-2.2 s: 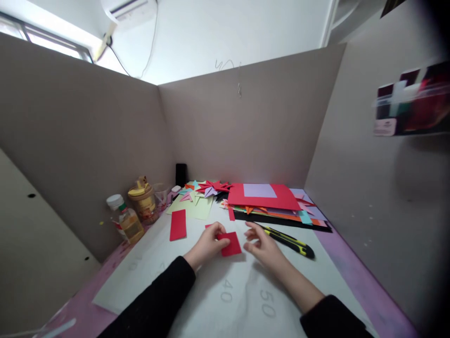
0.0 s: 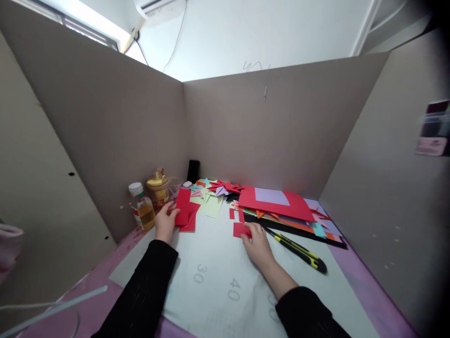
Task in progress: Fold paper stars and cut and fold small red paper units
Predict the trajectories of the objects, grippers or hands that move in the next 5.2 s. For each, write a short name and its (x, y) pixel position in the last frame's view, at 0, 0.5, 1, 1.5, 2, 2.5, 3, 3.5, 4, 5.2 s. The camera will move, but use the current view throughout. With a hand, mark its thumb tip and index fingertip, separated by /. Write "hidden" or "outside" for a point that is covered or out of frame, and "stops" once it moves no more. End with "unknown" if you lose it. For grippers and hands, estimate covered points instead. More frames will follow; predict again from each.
red paper rectangle: (183, 207) (235, 229) (233, 232) (214, 233) (216, 235) (216, 237) (215, 237) (223, 237) (229, 227) (226, 232)
small red paper square: (241, 229) (240, 229) (240, 229) (239, 229) (240, 229) (241, 235) (247, 225) (232, 238) hidden hidden
left hand: (177, 208)/(173, 202) (220, 229)/(218, 232) (205, 224)/(206, 223) (209, 225)/(211, 223) (210, 226)/(210, 222) (212, 226)/(211, 222) (213, 225)/(211, 222) (222, 233)/(220, 221) (219, 232)/(219, 226) (222, 234)/(221, 239)
right hand: (246, 233)/(243, 225) (233, 232)/(234, 228) (232, 236)/(233, 229) (245, 234)/(239, 226) (242, 234)/(243, 220) (248, 230)/(247, 222) (256, 220)/(256, 220) (227, 236)/(225, 231) (231, 231)/(229, 233) (230, 235)/(236, 243)

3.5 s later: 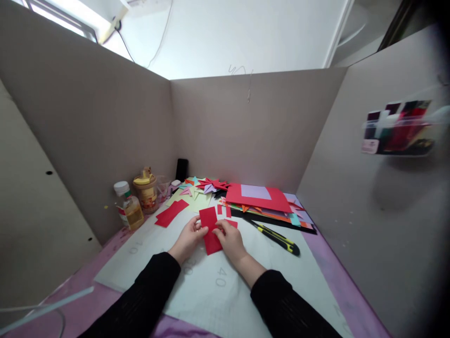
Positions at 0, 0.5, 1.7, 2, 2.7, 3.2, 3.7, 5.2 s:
red paper rectangle: (210, 229) (216, 220) (213, 226) (212, 223) (212, 224) (214, 221) (217, 219) (216, 223)
left hand: (210, 227)/(208, 217) (207, 227)/(207, 221) (210, 229)/(209, 234) (209, 227)/(207, 232) (209, 228)/(204, 234) (211, 228)/(210, 232) (213, 232)/(210, 239) (213, 230)/(210, 237)
right hand: (215, 231)/(213, 226) (218, 226)/(217, 228) (218, 229)/(223, 237) (222, 226)/(221, 223) (222, 228)/(220, 225) (219, 229)/(222, 221) (219, 229)/(223, 220) (218, 228)/(226, 233)

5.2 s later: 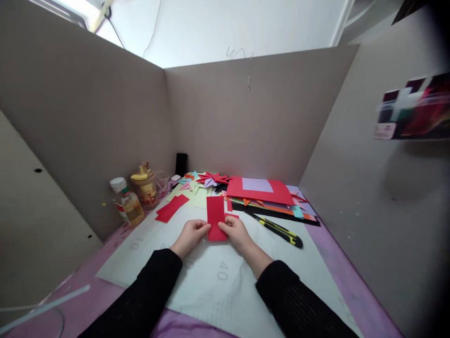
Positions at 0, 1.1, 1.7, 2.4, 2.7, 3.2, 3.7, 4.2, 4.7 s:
red paper rectangle: (216, 218) (216, 219) (215, 222) (217, 229) (217, 224) (215, 215) (211, 216) (210, 218) (216, 224)
left hand: (213, 225)/(211, 231) (213, 225)/(210, 231) (213, 225)/(212, 226) (209, 226)/(210, 222) (207, 225)/(209, 220) (214, 223)/(210, 229) (217, 228)/(216, 225) (215, 229)/(212, 229) (213, 223)/(211, 221)
right hand: (218, 223)/(227, 227) (219, 221)/(225, 226) (219, 224)/(225, 226) (220, 223)/(219, 220) (222, 223)/(222, 220) (218, 221)/(224, 225) (213, 226)/(217, 225) (222, 217)/(224, 215) (222, 217)/(225, 221)

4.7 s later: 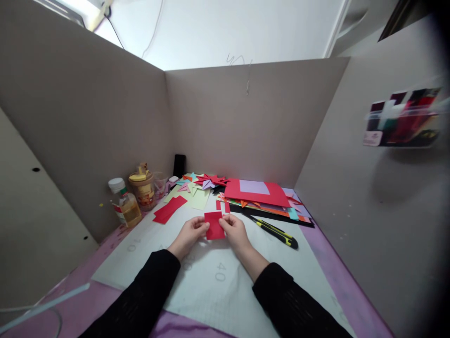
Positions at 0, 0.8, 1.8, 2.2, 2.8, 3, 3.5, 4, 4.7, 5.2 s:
yellow and black utility knife: (274, 231) (274, 231) (274, 231) (274, 231) (274, 231) (274, 231) (274, 231) (274, 231) (273, 231) (242, 223)
red paper rectangle: (214, 225) (212, 234) (210, 235) (211, 243) (207, 232) (212, 237) (210, 231) (210, 232) (202, 222) (203, 223)
left hand: (211, 224)/(209, 222) (207, 227)/(209, 227) (209, 225)/(205, 222) (210, 229)/(211, 232) (202, 219)/(203, 224) (211, 225)/(211, 227) (206, 221)/(205, 226) (203, 220)/(203, 216) (199, 222)/(197, 212) (201, 225)/(202, 220)
right hand: (221, 218)/(223, 223) (217, 227)/(217, 224) (216, 231)/(215, 229) (213, 231)/(213, 237) (219, 222)/(219, 225) (214, 225)/(213, 229) (219, 224)/(220, 229) (216, 225)/(214, 218) (256, 220)/(254, 217) (245, 225)/(241, 217)

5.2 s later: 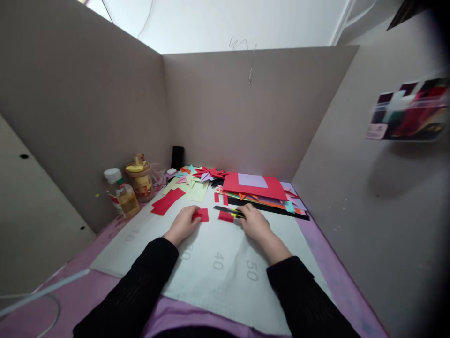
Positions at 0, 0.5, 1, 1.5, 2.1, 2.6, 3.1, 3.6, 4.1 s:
yellow and black utility knife: (240, 215) (233, 221) (233, 222) (234, 226) (234, 221) (234, 219) (232, 221) (230, 223) (244, 211)
left hand: (199, 217)/(200, 212) (194, 217)/(199, 217) (199, 221)/(204, 219) (199, 220)/(204, 220) (200, 223)/(204, 222) (201, 224)/(205, 224) (200, 224)/(205, 223) (200, 225)/(204, 224) (199, 221)/(203, 220)
right hand: (243, 218)/(238, 210) (233, 222)/(227, 217) (232, 223)/(227, 221) (233, 226)/(230, 225) (237, 222)/(229, 219) (235, 220)/(227, 219) (230, 222)/(226, 221) (227, 224)/(223, 222) (242, 215)/(238, 207)

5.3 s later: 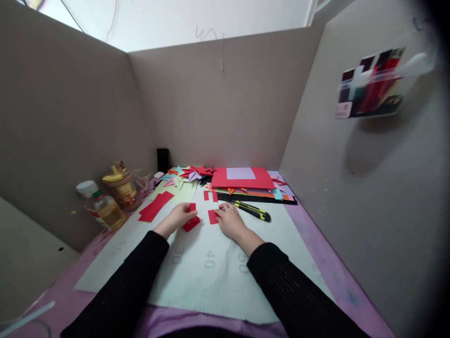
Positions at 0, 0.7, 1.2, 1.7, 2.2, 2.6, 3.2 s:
yellow and black utility knife: (249, 209) (247, 208) (248, 209) (241, 208) (222, 204) stops
red paper rectangle: (191, 223) (190, 214) (204, 216) (190, 212) (187, 206) stops
left hand: (199, 213)/(195, 215) (192, 212)/(189, 211) (204, 220)/(201, 213) (186, 207)/(187, 207) (180, 204)/(180, 204) stops
right hand: (218, 217)/(215, 212) (235, 204)/(234, 199) (211, 214)/(210, 218) (240, 210)/(241, 205) (225, 206)/(219, 199) stops

